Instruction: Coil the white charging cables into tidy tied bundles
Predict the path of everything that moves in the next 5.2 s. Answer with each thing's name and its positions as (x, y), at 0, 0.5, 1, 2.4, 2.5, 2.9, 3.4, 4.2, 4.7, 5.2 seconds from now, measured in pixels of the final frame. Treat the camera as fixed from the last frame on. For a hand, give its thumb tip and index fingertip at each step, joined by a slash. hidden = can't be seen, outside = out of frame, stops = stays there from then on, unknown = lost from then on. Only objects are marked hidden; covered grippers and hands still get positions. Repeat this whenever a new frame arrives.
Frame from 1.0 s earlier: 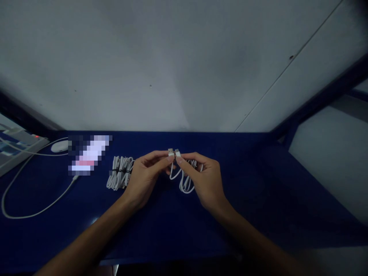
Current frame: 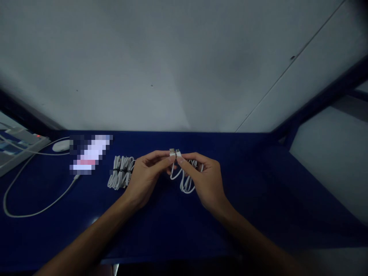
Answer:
white charging cable: (183, 172) (183, 172) (183, 172) (180, 168) (181, 168) (180, 169) (181, 166) (179, 165) (178, 165) (176, 161)
left hand: (176, 159)/(176, 155) (176, 158)/(176, 156) (176, 159)/(176, 156) (169, 154)/(168, 156) (170, 155)/(171, 157) (178, 159)/(181, 164) (176, 154)/(183, 157) (172, 153)/(180, 154) (175, 155)/(181, 153) (170, 152)/(175, 152)
right hand: (179, 158)/(177, 158) (178, 158)/(177, 158) (178, 158)/(176, 158) (190, 150)/(184, 156) (191, 149)/(186, 157) (198, 144)/(184, 160) (199, 144)/(186, 148) (187, 147)/(177, 153) (178, 156)/(172, 157) (185, 151)/(178, 150)

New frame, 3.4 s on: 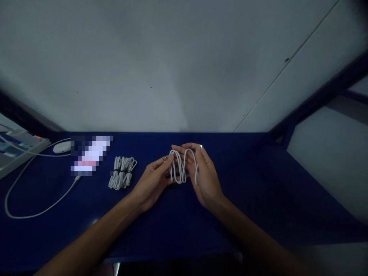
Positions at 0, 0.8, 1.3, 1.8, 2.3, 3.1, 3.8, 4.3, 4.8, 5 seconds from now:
white charging cable: (181, 166) (179, 165) (178, 165) (176, 161) (177, 159) (177, 158) stops
left hand: (176, 154)/(183, 157) (172, 153)/(180, 154) (175, 155)/(181, 153) (169, 152)/(174, 152) (166, 152)/(172, 148) (169, 158)/(173, 148) (166, 154)/(175, 149) (163, 154)/(172, 143) stops
right hand: (198, 144)/(185, 148) (187, 147)/(177, 153) (178, 156)/(172, 157) (184, 151)/(178, 150) (187, 148)/(183, 148) (192, 146)/(184, 147) (195, 146)/(185, 147) (194, 145)/(187, 146) (198, 144)/(187, 144) (198, 144)/(187, 144)

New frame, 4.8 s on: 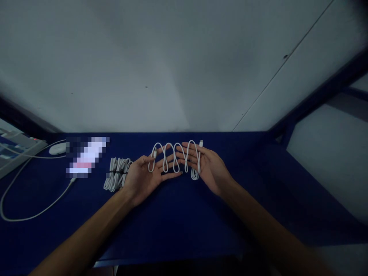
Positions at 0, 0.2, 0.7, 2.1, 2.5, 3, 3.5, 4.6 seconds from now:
left hand: (158, 158)/(168, 144) (158, 158)/(168, 144) (158, 157)/(167, 142) (156, 156)/(166, 142) (156, 157)/(165, 141) (156, 156)/(164, 141) (161, 154)/(170, 145) (166, 153)/(174, 147)
right hand: (195, 144)/(184, 145) (194, 144)/(184, 145) (195, 145)/(184, 144) (197, 143)/(184, 144) (196, 143)/(184, 142) (191, 150)/(185, 148) (195, 144)/(189, 148) (185, 153)/(177, 158)

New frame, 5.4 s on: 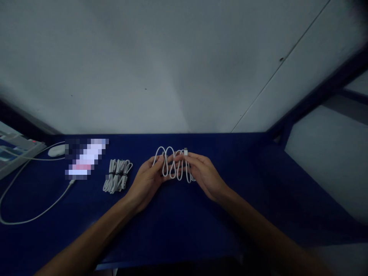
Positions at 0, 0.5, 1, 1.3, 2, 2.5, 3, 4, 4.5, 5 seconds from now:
white charging cable: (174, 164) (175, 165) (176, 165) (177, 166) (178, 166) (178, 166) (178, 165) (178, 170) (177, 175) (177, 174)
left hand: (167, 156)/(170, 159) (167, 155)/(175, 157) (166, 155)/(175, 155) (165, 154)/(176, 155) (166, 156)/(178, 154) (166, 156)/(178, 153) (166, 156)/(177, 155) (170, 160)/(182, 160) (174, 163)/(185, 167) (181, 167)/(185, 178)
right hand: (183, 154)/(176, 159) (185, 151)/(177, 159) (181, 157)/(179, 162) (179, 158)/(179, 162) (180, 159)/(178, 161) (179, 160)/(180, 162) (183, 155)/(179, 158) (182, 157)/(181, 156) (179, 162)/(176, 158) (182, 157)/(176, 156)

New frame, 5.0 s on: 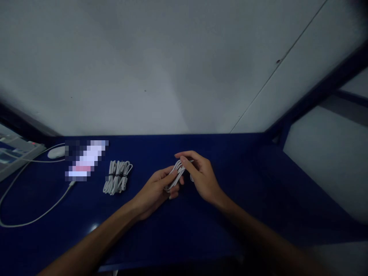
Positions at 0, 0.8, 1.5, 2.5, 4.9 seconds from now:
left hand: (181, 168)/(185, 179) (177, 167)/(178, 174) (177, 167)/(174, 181) (183, 178)/(182, 187) (181, 178)/(178, 188)
right hand: (182, 158)/(176, 157) (179, 162)/(180, 172) (179, 163)/(178, 175) (186, 163)/(192, 177) (215, 190)/(201, 173)

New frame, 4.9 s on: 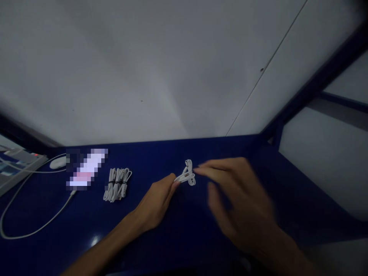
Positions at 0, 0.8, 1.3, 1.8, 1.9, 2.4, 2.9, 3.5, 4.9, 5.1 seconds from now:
white charging cable: (181, 178) (176, 178) (178, 181) (178, 182) (177, 180) (179, 184) (180, 192) (182, 187) stops
left hand: (179, 183)/(176, 193) (178, 179)/(175, 190) (175, 179)/(176, 188) (177, 182)/(178, 190) (177, 183)/(176, 187) (183, 183)/(182, 199) (180, 178)/(190, 203) (186, 184)/(176, 199) (183, 179)/(177, 195) (182, 180)/(177, 195)
right hand: (209, 193)/(195, 177) (177, 169)/(179, 176) (172, 169)/(182, 177) (172, 171)/(183, 180) (173, 170)/(183, 179) (175, 170)/(185, 180) (175, 175)/(186, 184) (175, 171)/(184, 179) (179, 165)/(185, 178) (177, 166)/(184, 177)

